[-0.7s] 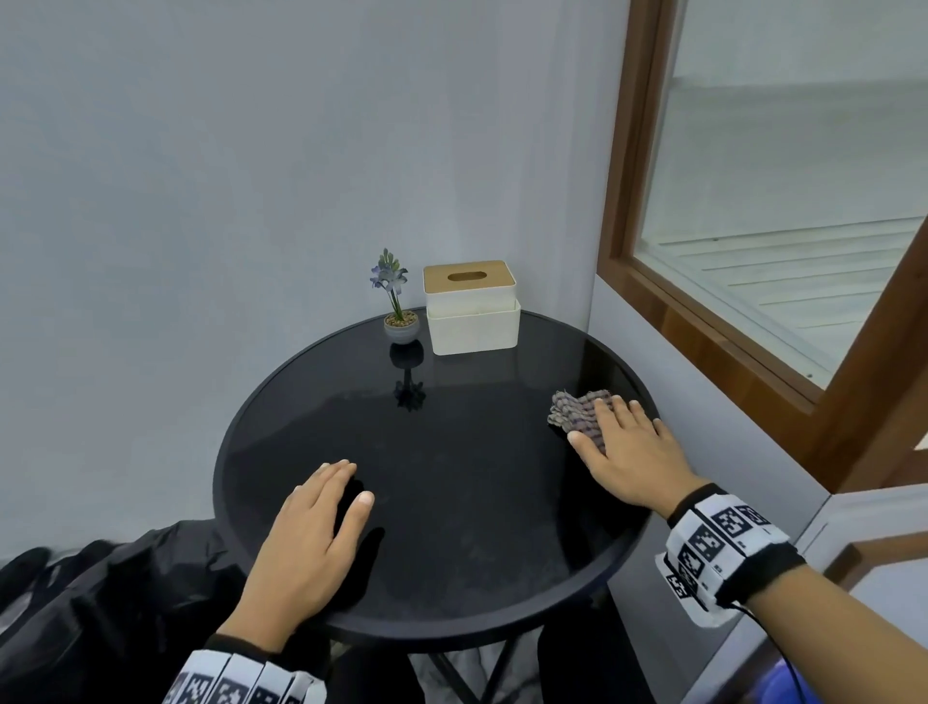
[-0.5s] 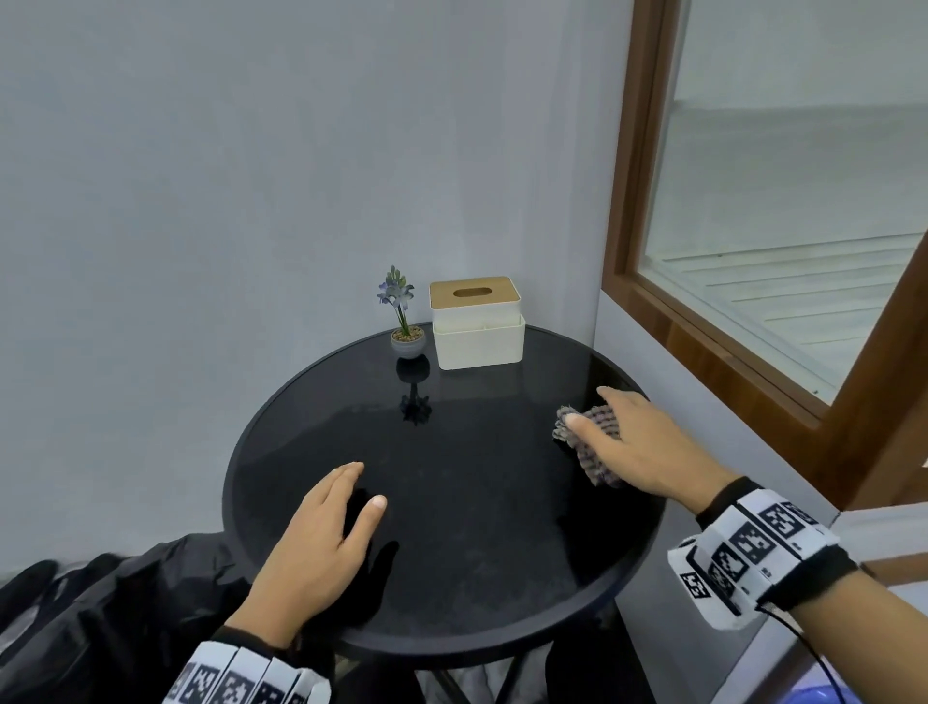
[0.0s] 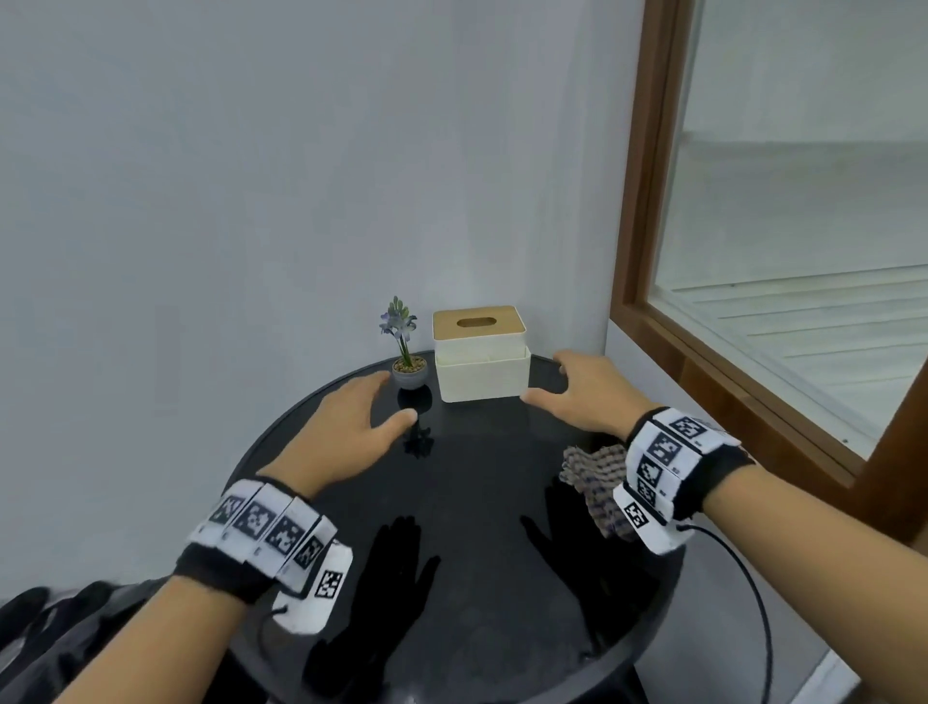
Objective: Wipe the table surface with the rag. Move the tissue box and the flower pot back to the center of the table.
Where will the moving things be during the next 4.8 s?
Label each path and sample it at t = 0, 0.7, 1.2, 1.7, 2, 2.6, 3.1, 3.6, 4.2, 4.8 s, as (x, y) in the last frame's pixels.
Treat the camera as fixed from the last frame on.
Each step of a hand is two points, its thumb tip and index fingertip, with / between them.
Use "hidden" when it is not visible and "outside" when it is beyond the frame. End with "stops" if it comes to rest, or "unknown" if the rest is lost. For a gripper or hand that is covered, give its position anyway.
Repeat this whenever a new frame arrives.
white tissue box with wooden lid: (481, 353) (483, 347) (490, 362) (495, 387) (494, 397) stops
left hand: (413, 410)/(389, 368) (465, 371)/(445, 374) (463, 381)/(444, 387) (468, 406)/(446, 410) (466, 418)/(443, 420) (464, 434)/(438, 436) (457, 430)/(447, 415) (456, 428)/(444, 424) (450, 430)/(430, 414) (424, 393)/(390, 373)
right hand: (523, 394)/(552, 366) (512, 374)/(533, 374) (523, 383)/(544, 387) (534, 409)/(555, 413) (534, 422)/(557, 424) (536, 430)/(555, 429) (534, 433)/(551, 427) (536, 430)/(547, 414) (533, 425)/(552, 400) (470, 429)/(487, 357)

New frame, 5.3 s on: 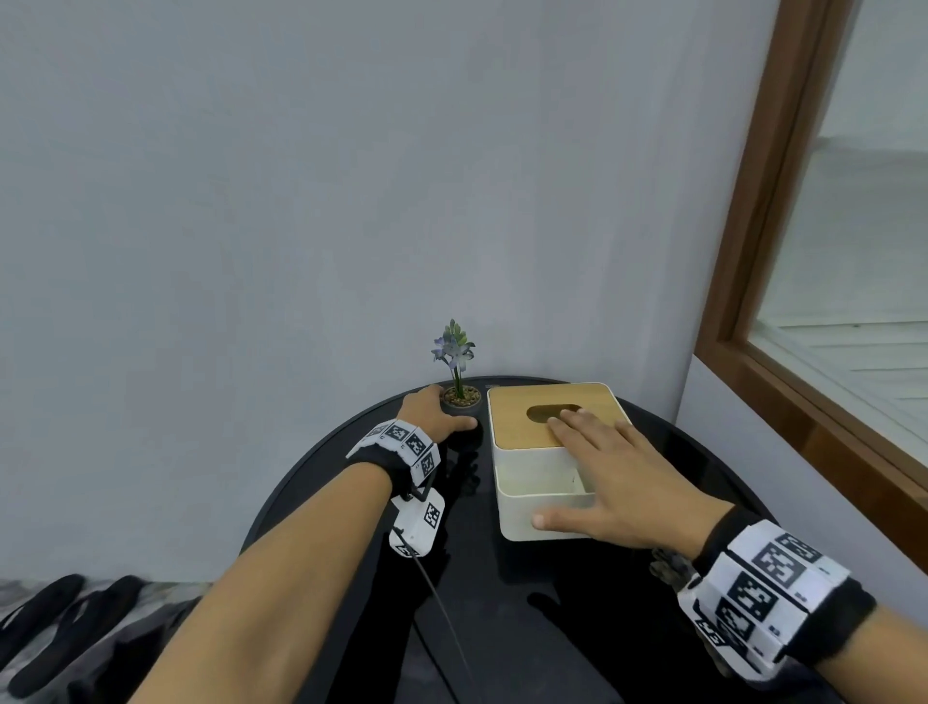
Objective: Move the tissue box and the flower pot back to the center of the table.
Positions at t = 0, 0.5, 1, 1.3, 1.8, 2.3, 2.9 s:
small gray pot with blue flower: (460, 395) (460, 396) (457, 405) (440, 423) (439, 473) (442, 484) (447, 481)
left hand: (479, 421)/(446, 396) (476, 417)/(452, 398) (470, 428)/(444, 404) (453, 450)/(431, 420) (452, 502)/(429, 465) (456, 512)/(429, 472) (465, 516)/(432, 471)
right hand: (535, 512)/(549, 413) (533, 509)/(548, 412) (534, 511)/(549, 413) (534, 512)/(548, 415) (543, 513)/(560, 417) (550, 521)/(565, 428) (554, 521)/(565, 430)

